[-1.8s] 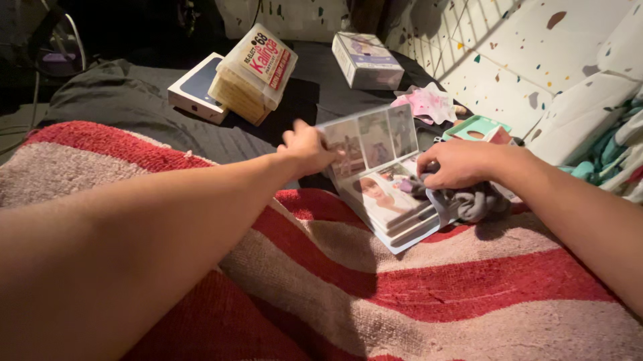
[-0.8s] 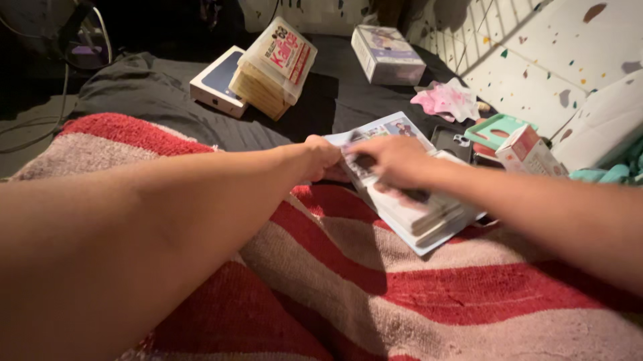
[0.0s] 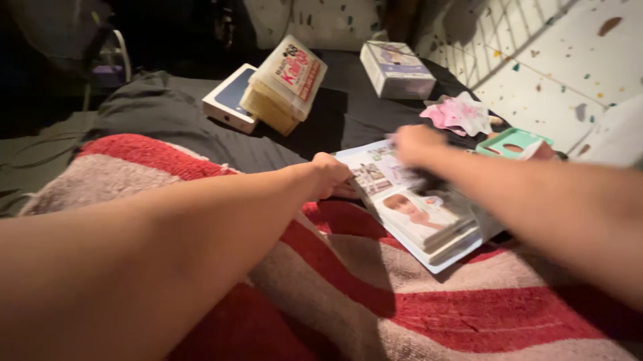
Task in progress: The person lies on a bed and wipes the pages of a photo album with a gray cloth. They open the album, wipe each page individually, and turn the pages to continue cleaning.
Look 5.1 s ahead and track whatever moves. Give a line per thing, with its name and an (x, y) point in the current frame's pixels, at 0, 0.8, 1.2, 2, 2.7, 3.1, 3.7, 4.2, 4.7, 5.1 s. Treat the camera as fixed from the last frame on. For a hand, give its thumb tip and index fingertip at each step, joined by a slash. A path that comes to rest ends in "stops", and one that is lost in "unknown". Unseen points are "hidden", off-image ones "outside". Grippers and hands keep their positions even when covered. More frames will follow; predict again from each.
gray cloth: (422, 178) (425, 195) (384, 217) (437, 191) (440, 189) (439, 177) (435, 170) (441, 175) (437, 173) (398, 185)
right hand: (405, 155)/(392, 148) (403, 177)/(379, 168) (378, 190)/(378, 182) (421, 168)/(406, 153) (414, 165)/(413, 159) (417, 160)/(402, 147) (412, 154)/(404, 144) (416, 160)/(409, 150) (415, 155)/(402, 142) (382, 167)/(361, 153)

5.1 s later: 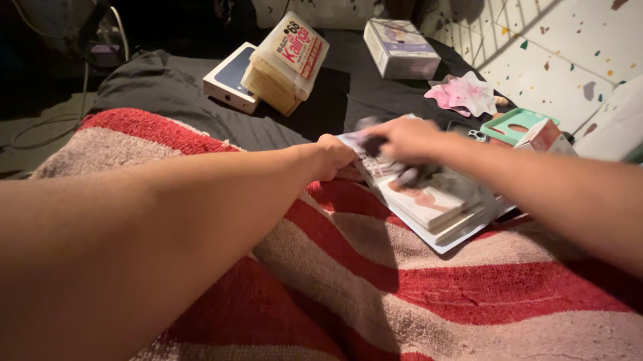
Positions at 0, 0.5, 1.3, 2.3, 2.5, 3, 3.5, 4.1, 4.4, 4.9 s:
photo album with clear plastic cover: (414, 183) (415, 176) (424, 177) (415, 176) (416, 176) (422, 181) (421, 181) (421, 181) (424, 171) (427, 172)
gray cloth: (404, 170) (409, 190) (462, 175) (434, 179) (445, 175) (441, 159) (445, 163) (447, 163) (387, 198) (386, 201)
left hand: (360, 154)/(359, 159) (358, 151)/(360, 156) (370, 152)/(347, 135) (355, 148)/(346, 137) (359, 150)/(347, 138) (360, 152)/(352, 140) (357, 153)/(353, 145) (354, 154)/(353, 154) stops
right hand: (388, 152)/(367, 137) (384, 167)/(357, 146) (436, 152)/(432, 135) (417, 160)/(403, 150) (433, 162)/(435, 150) (415, 130)/(421, 118) (417, 142)/(412, 132) (421, 141)/(431, 136) (370, 166)/(368, 161) (372, 162)/(368, 157)

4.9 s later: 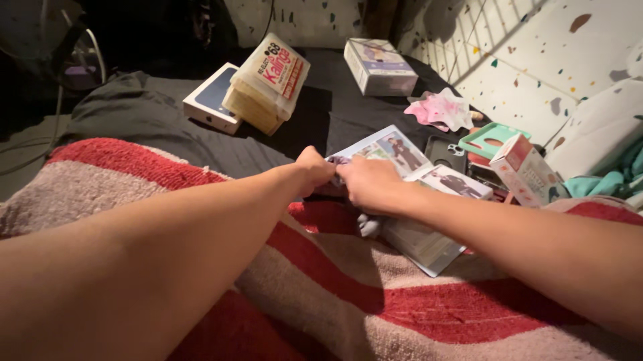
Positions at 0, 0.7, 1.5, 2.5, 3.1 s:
photo album with clear plastic cover: (407, 191) (403, 197) (400, 191) (396, 189) (391, 196)
gray cloth: (369, 221) (401, 187) (498, 199) (481, 124) (456, 224)
left hand: (340, 170)/(334, 173) (335, 171)/(339, 173) (355, 193)/(334, 150) (373, 214)/(376, 203) (348, 215)/(365, 203)
right hand: (353, 182)/(349, 177) (379, 170)/(369, 156) (450, 176)/(444, 177) (458, 92)/(453, 92) (414, 200)/(409, 186)

